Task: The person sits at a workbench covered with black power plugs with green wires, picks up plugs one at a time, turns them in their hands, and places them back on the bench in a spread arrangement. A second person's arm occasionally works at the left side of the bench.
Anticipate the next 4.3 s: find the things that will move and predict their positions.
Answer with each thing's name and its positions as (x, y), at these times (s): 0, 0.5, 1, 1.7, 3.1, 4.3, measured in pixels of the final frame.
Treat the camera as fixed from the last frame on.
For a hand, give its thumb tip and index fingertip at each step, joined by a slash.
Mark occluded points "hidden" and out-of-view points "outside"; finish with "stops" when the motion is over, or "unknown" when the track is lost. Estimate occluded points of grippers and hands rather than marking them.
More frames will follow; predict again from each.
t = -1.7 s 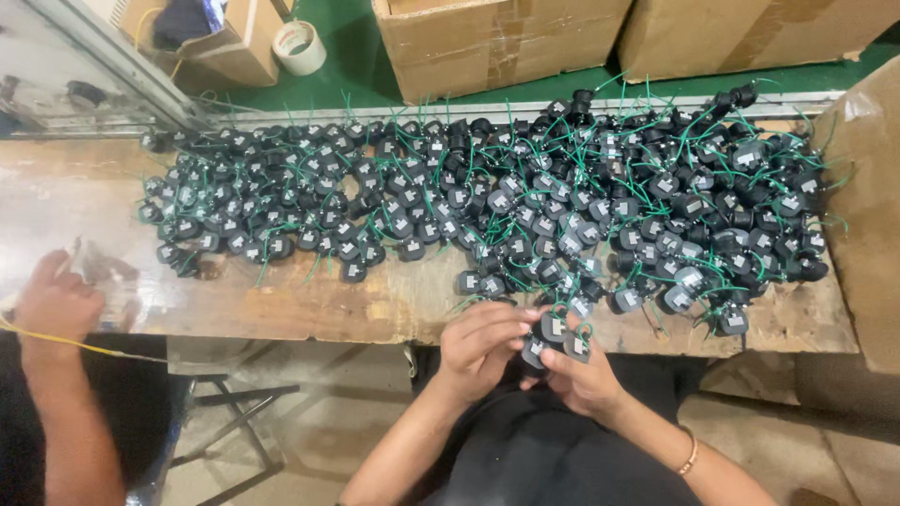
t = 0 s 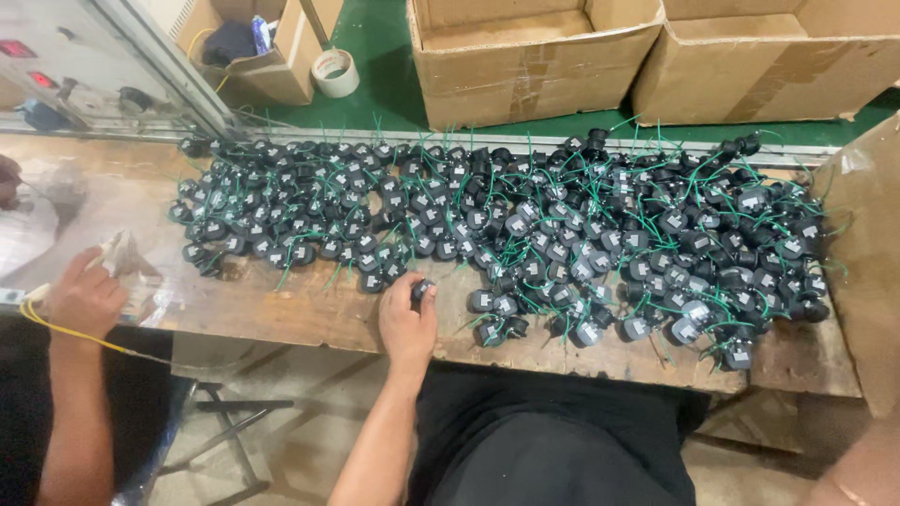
black plug with green wire: (420, 292) (416, 264) (556, 341) (565, 358) (547, 359) (544, 363)
black plug with green wire: (488, 333) (488, 333) (488, 333) (488, 333) (488, 323) (460, 331)
left hand: (428, 284)/(409, 265) (413, 268)/(409, 251) (552, 314)/(564, 301) (488, 330)/(477, 295) (502, 334)/(490, 306) (484, 322)/(472, 316)

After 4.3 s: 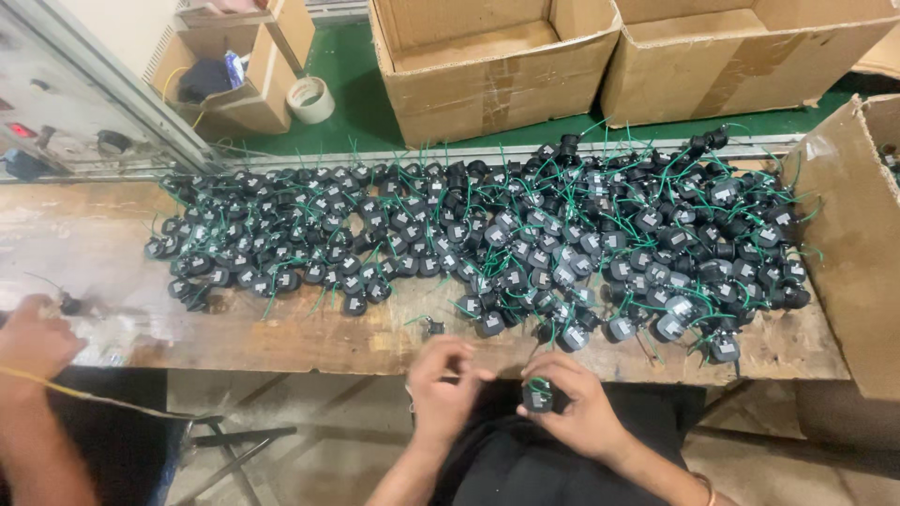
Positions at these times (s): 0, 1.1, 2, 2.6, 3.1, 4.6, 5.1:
black plug with green wire: (539, 395) (563, 372) (542, 388) (557, 383) (560, 386) hidden hidden
black plug with green wire: (453, 370) (442, 346) (496, 366) (537, 382) (538, 380) (565, 387) (567, 386)
black plug with green wire: (489, 323) (489, 323) (489, 323) (489, 323) (489, 323) (537, 376) (538, 375)
left hand: (475, 362)/(462, 357) (443, 322)/(445, 309) (537, 358)/(553, 327) (514, 377)/(519, 368) (489, 356)/(479, 352) (522, 379)/(517, 364) (484, 326)/(475, 315)
right hand: (524, 408)/(531, 382) (542, 377)/(535, 373) (544, 411)/(526, 367) (525, 406)/(529, 372) (526, 398)/(534, 369) (530, 396)/(532, 365) (529, 396)/(528, 364)

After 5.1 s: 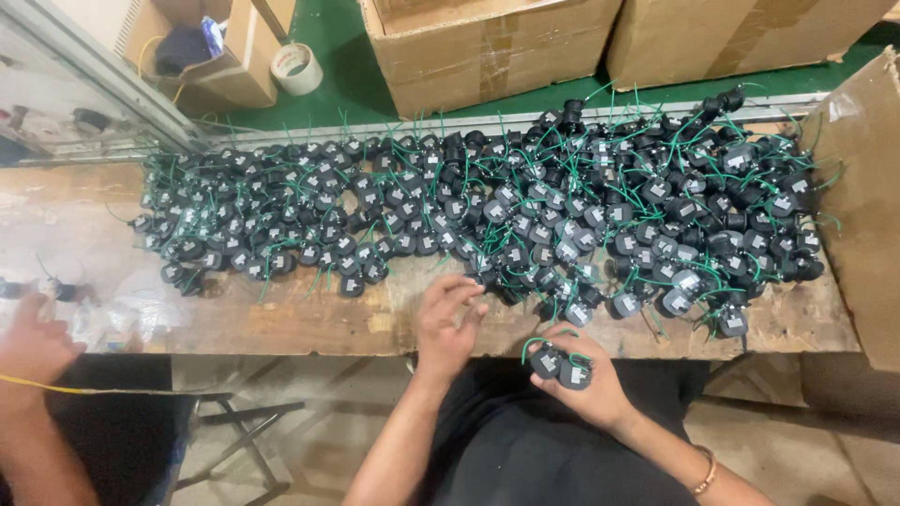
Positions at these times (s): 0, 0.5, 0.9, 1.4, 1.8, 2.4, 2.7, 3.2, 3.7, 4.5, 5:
black plug with green wire: (575, 372) (567, 380) (600, 365) (596, 346) (603, 351) (610, 351) (616, 347) (603, 353) (600, 362) (596, 350) (577, 357)
black plug with green wire: (546, 361) (542, 371) (571, 354) (572, 331) (578, 337) (587, 342) (596, 334) (582, 338) (577, 347) (574, 332) hidden
black plug with green wire: (473, 285) (473, 285) (474, 285) (523, 362) (552, 359) (561, 357) (568, 346) (555, 334) (549, 339) (544, 332) hidden
black plug with green wire: hidden hidden hidden (495, 280) (495, 280) (480, 285) (473, 287) (550, 363) (541, 369) (545, 361) (536, 363)
black plug with green wire: hidden hidden hidden (480, 261) (480, 261) (480, 261) (480, 261) (480, 261) (480, 261) (465, 289) (552, 324)
left hand: (490, 313)/(481, 303) (544, 365)/(519, 355) (480, 293)/(470, 283) (510, 347)/(508, 338) (532, 350)/(536, 341) (507, 310)/(501, 287) (467, 289)/(467, 279) (542, 345)/(543, 337) (517, 339)/(509, 337) (469, 302)/(457, 264) (527, 344)/(524, 341)
right hand: (537, 382)/(535, 350) (533, 383)/(535, 355) (559, 372)/(556, 345) (570, 356)/(562, 321) (572, 358)/(563, 329) (583, 360)/(569, 332) (593, 350)/(579, 318) (567, 363)/(575, 324) (561, 371)/(571, 334) (579, 349)/(564, 311) (557, 364)/(550, 301)

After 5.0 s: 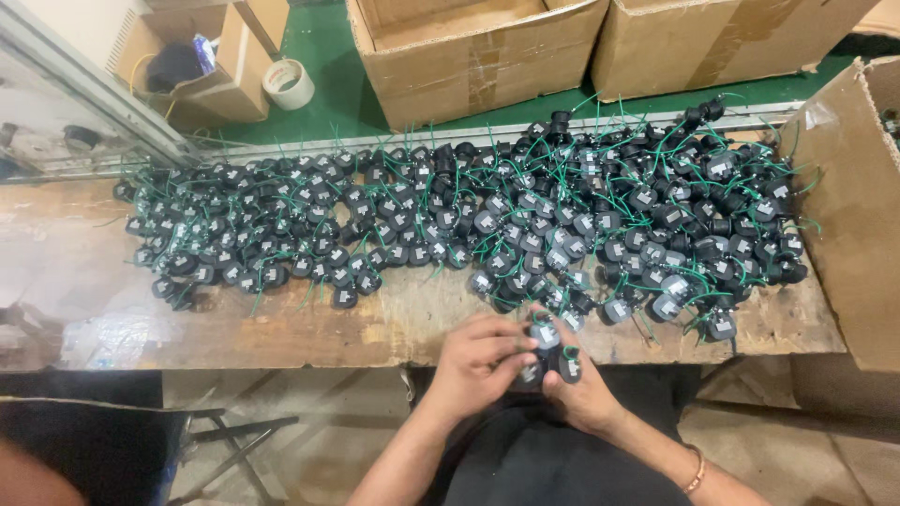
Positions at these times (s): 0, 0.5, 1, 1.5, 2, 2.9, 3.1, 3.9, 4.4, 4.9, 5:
black plug with green wire: (570, 365) (583, 364) (615, 356) hidden hidden hidden hidden hidden hidden hidden hidden
black plug with green wire: (543, 333) (569, 333) (605, 325) hidden hidden hidden hidden hidden hidden hidden hidden
black plug with green wire: (481, 282) (481, 282) (481, 282) (481, 284) (449, 311) (533, 373) (537, 380) (552, 367) (552, 373) (561, 368) (565, 372)
black plug with green wire: hidden hidden hidden hidden (507, 299) (507, 299) (507, 299) (507, 299) (506, 297) (539, 350) (546, 367)
left hand: (519, 354)/(516, 350) (538, 366)/(534, 355) (475, 317)/(473, 308) (483, 325)/(489, 295) (439, 301)/(442, 294) (532, 368)/(520, 358) (511, 322)/(502, 318) (536, 356)/(536, 347) (526, 297)/(512, 281) (548, 363)/(525, 338) (557, 371)/(538, 344)
right hand: (550, 373)/(542, 311) (544, 373)/(551, 320) (575, 359)/(592, 307) unknown

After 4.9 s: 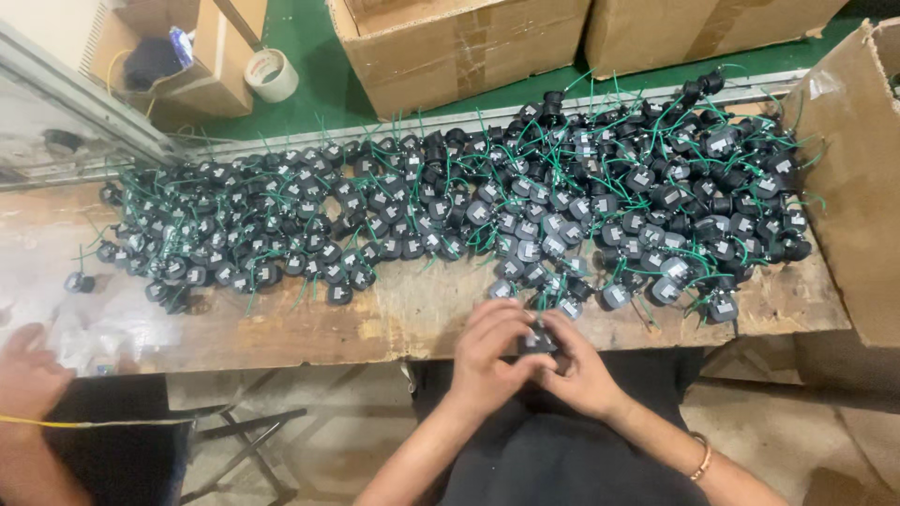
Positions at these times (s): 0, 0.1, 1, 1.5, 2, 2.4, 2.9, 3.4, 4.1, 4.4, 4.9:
black plug with green wire: (558, 360) (562, 363) (556, 341) hidden hidden hidden hidden hidden hidden hidden hidden
black plug with green wire: (536, 342) (544, 359) (544, 369) (574, 356) (568, 362) (567, 371) (572, 375) (590, 344) (591, 347) (587, 355) (610, 323)
black plug with green wire: (501, 290) (501, 290) (501, 290) (477, 307) (532, 354) (534, 365) (531, 370) (567, 332) (569, 334) (567, 341) hidden
black plug with green wire: hidden hidden hidden hidden hidden hidden hidden (467, 270) (542, 339) (538, 353) (574, 312)
black plug with green wire: hidden hidden hidden hidden (511, 270) (511, 270) (511, 270) (511, 270) (511, 270) (511, 270) (496, 302)
left hand: (544, 356)/(520, 332) (553, 365)/(533, 338) (533, 345)/(523, 318) (487, 316)/(484, 298) (531, 343)/(536, 331) (515, 357)/(521, 347) (479, 307)/(478, 315) (466, 267)/(464, 257) (535, 344)/(520, 334) (519, 323)/(511, 315) (500, 304)/(495, 295)
right hand: (533, 371)/(530, 322) (531, 375)/(527, 335) (524, 383)/(534, 361) (540, 371)/(556, 352) (530, 378)/(533, 340) (531, 388)/(533, 349) (538, 391)/(535, 354) (571, 352)/(557, 315) (555, 357)/(557, 321) (557, 365)/(553, 332) (596, 333)/(593, 295)

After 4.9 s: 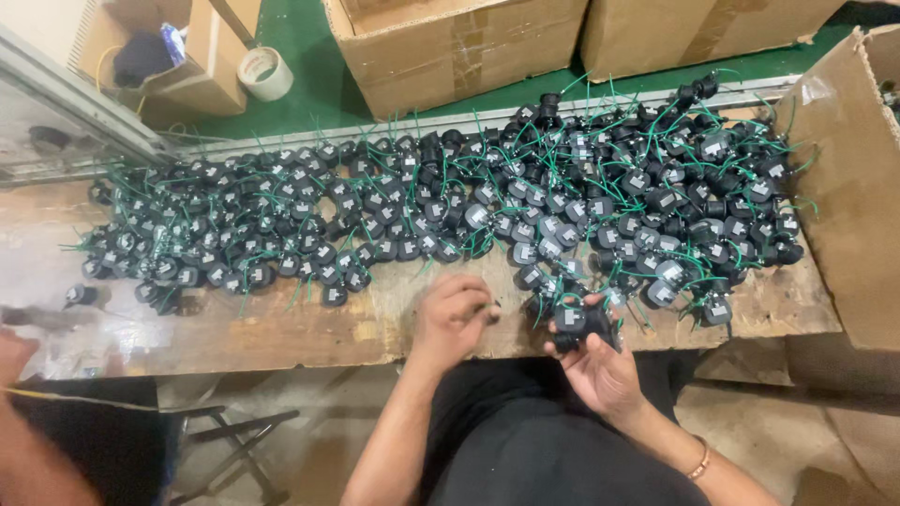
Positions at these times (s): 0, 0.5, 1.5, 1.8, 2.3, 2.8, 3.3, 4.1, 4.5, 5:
black plug with green wire: (605, 330) (602, 345) (598, 363) hidden hidden hidden hidden hidden hidden hidden
black plug with green wire: (570, 319) (549, 351) (552, 394) (557, 369) hidden hidden hidden hidden hidden hidden
black plug with green wire: (491, 309) (558, 324) (550, 364) (559, 339) hidden hidden hidden hidden hidden hidden
black plug with green wire: (527, 277) (527, 277) (528, 301) (436, 302) (546, 326) (561, 318) (562, 331) hidden hidden hidden
left hand: (495, 311)/(491, 302) (532, 331)/(539, 323) (516, 309)/(529, 283) (446, 300)/(433, 285) (536, 345)/(541, 333) (553, 369)/(543, 353) (555, 355)/(548, 357) (469, 301)/(463, 284) (470, 300)/(465, 282) (538, 312)/(530, 268)
right hand: (591, 341)/(588, 302) (567, 356)/(578, 309) (576, 386)/(560, 341) (580, 364)/(568, 314) (552, 367)/(541, 303) (559, 354)/(551, 301) (553, 373)/(549, 308) unknown

